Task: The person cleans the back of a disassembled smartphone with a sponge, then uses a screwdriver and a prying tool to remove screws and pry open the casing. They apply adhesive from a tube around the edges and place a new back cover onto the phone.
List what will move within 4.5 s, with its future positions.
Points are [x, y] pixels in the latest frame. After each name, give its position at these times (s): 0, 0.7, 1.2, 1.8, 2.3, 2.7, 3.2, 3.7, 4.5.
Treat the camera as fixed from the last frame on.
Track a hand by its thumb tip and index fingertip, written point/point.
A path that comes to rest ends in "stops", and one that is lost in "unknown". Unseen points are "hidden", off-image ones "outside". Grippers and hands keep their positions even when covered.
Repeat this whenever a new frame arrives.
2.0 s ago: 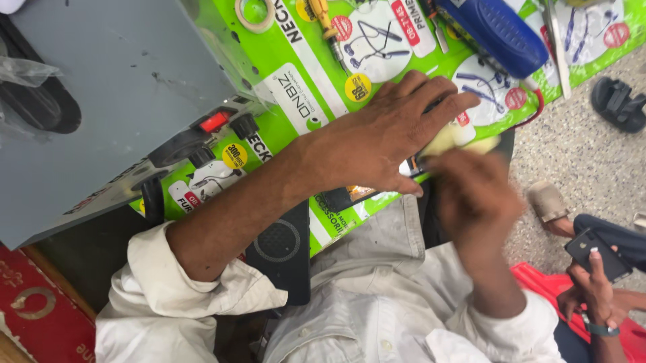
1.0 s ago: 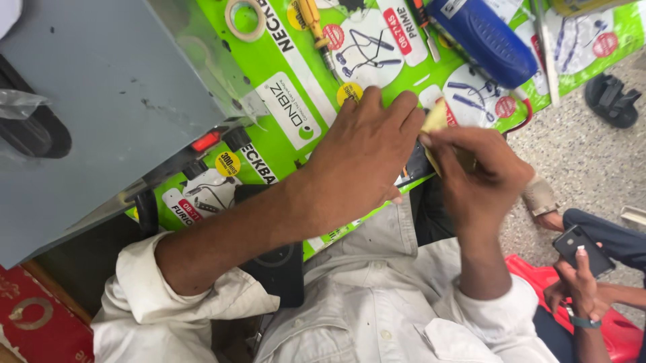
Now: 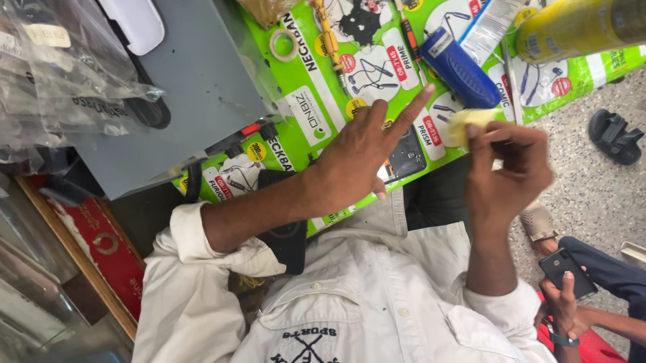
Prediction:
opened smartphone with orange flex cables: [389, 165] [391, 162] [381, 122] [370, 113] [366, 127] [382, 101] [369, 100] [384, 134] [391, 159]
yellow cleaning cloth: [469, 125] [472, 173] [513, 164] [464, 132] [368, 119] [338, 222] [385, 193] [505, 148] [442, 112]
left hand: [381, 195]/[424, 91] [384, 187]/[385, 129] [397, 100]/[403, 67] [364, 38]/[424, 47] [387, 53]/[446, 49] [374, 35]/[425, 63] [320, 31]/[413, 44] [337, 60]/[433, 62] [379, 94]/[429, 116]
right hand: [474, 128]/[491, 135] [486, 173]/[491, 168] [572, 135]/[545, 141] [487, 104]/[474, 103] [400, 127]/[391, 114] [365, 232]/[343, 209] [407, 211]/[403, 196] [511, 150]/[532, 149] [462, 125]/[469, 110]

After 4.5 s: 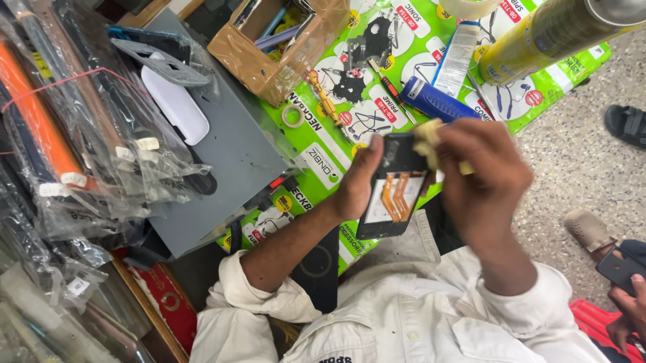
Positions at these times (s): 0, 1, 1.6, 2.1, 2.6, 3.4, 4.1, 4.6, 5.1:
opened smartphone with orange flex cables: [397, 187] [414, 211] [421, 163] [397, 170] stops
yellow cleaning cloth: [429, 139] [383, 30] [373, 88] stops
clear plastic sheet with black patch: [360, 63] [360, 63] [360, 63] [359, 65] [358, 67] [423, 96] [387, 59] [388, 66] [388, 66]
white and blue adhesive tube: [456, 58] [456, 58] [456, 58] [456, 58] [456, 58] hidden hidden hidden [449, 76]
left hand: [375, 136]/[426, 145] [439, 171]/[477, 171] [427, 136]/[410, 84] unknown
right hand: [454, 146]/[454, 133] outside [422, 199]/[435, 138] [422, 182]/[410, 127] [522, 143]/[522, 129] [444, 163]/[442, 144] [428, 57]/[417, 28] [416, 44]/[437, 20] [427, 49]/[438, 16]

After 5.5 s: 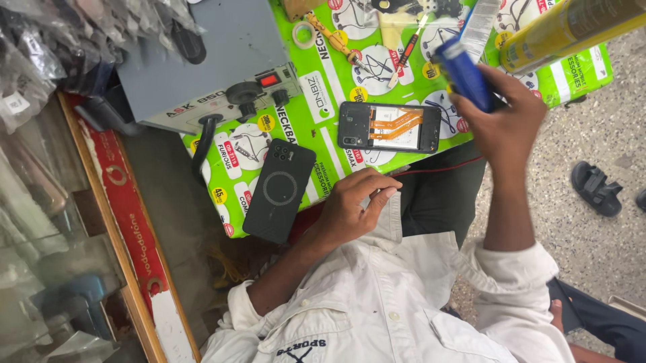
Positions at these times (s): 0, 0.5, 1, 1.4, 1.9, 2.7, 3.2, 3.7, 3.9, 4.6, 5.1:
opened smartphone with orange flex cables: [389, 127] [389, 127] [389, 127] [389, 127] [389, 127] [389, 127] [394, 119] [400, 123] stops
blue electric tool with red cord: [466, 77] [516, 101] [479, 16] [469, 30] [466, 38] stops
small fingerprint sensor with flex ribbon: hidden hidden hidden hidden [455, 108] [394, 175] [374, 130] [366, 129] stops
left hand: [393, 192]/[395, 185] [390, 182]/[395, 175] [396, 192]/[400, 183] [393, 188]/[396, 179] [379, 168]/[383, 162] [384, 174]/[381, 165] [346, 141]/[343, 116] [341, 147]/[350, 130] [339, 147]/[351, 131] [351, 149]/[349, 150] [350, 136]/[352, 126]
right hand: [457, 96]/[480, 64] [496, 121]/[528, 93] [446, 36]/[437, 26] [438, 74]/[440, 69] [464, 108]/[457, 105] [406, 177]/[413, 165] [382, 135]/[380, 124] [379, 145]/[379, 135] stops

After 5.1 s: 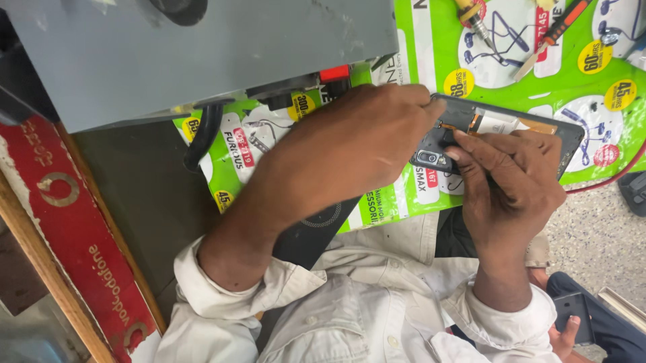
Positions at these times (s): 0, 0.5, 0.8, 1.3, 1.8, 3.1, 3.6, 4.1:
small fingerprint sensor with flex ribbon: [447, 132] [439, 126] [451, 131] [451, 129] [452, 126] [455, 121] [450, 121] [448, 128]
left hand: [421, 139]/[426, 121] [400, 143]/[443, 71] [392, 138]/[451, 91] [398, 137]/[434, 135] [407, 140]/[431, 142] [398, 126]/[439, 120] [415, 132]/[438, 133] [406, 144]/[430, 136]
right hand: [451, 151]/[462, 138] [443, 150]/[445, 127] [475, 145]/[477, 128] [467, 151]/[465, 125] [491, 150]/[458, 127] [539, 137]/[505, 107] outside outside

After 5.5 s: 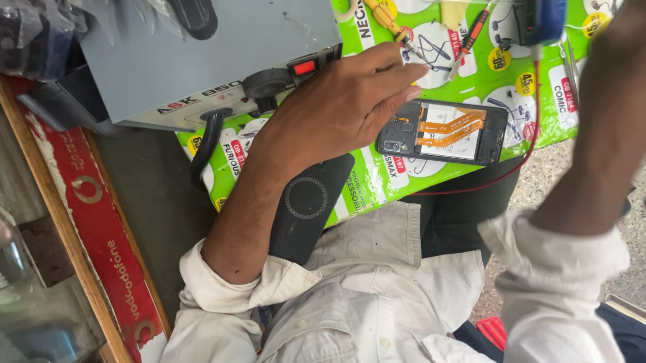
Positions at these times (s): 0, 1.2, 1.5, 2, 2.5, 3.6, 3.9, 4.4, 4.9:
opened smartphone with orange flex cables: [442, 132] [442, 132] [442, 132] [441, 135] [447, 145] stops
white and blue adhesive tube: hidden [545, 223] [604, 189] [505, 95] [488, 100] [485, 112] [488, 110] [489, 109] [485, 122]
left hand: [416, 99]/[426, 66] [445, 158]/[414, 158] [413, 128]/[369, 128] [380, 154]/[381, 78] [386, 158]/[393, 83] [392, 157]/[406, 72] [390, 157]/[406, 71] [392, 157]/[408, 71] [391, 142]/[411, 68]
right hand: [593, 44]/[605, 25] [570, 222]/[545, 191] [634, 194]/[613, 155] [444, 108]/[447, 88] [432, 120]/[431, 100] [433, 107]/[438, 98] [438, 102]/[442, 94] [444, 104]/[445, 94] [432, 117]/[438, 105]

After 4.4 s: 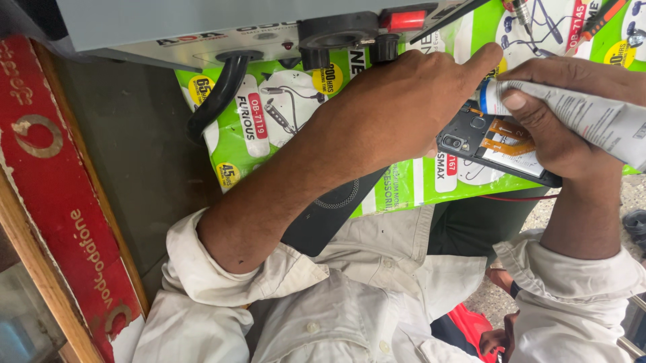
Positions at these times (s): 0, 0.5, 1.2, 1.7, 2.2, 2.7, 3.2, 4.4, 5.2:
opened smartphone with orange flex cables: [502, 140] [501, 145] [501, 138] [504, 136] [503, 130] [498, 127] [494, 127] [487, 126] [487, 123]
white and blue adhesive tube: [571, 116] [565, 133] [575, 107] [581, 106] [595, 105] [618, 107] [629, 116] outside [642, 175]
left hand: [428, 143]/[487, 41] [432, 124]/[489, 39] [428, 144]/[484, 42] [431, 148]/[485, 40] [427, 146]/[481, 42] [418, 147]/[469, 37] [411, 150]/[457, 40] [408, 148]/[445, 55] [407, 149]/[446, 52]
right hand: [514, 95]/[518, 83] [496, 109]/[507, 95] [526, 81]/[525, 71] [531, 81]/[533, 66] [536, 71]/[546, 59] [558, 77]/[570, 68] [576, 91]/[591, 76] [619, 109]/[636, 98] [612, 149]/[634, 126]

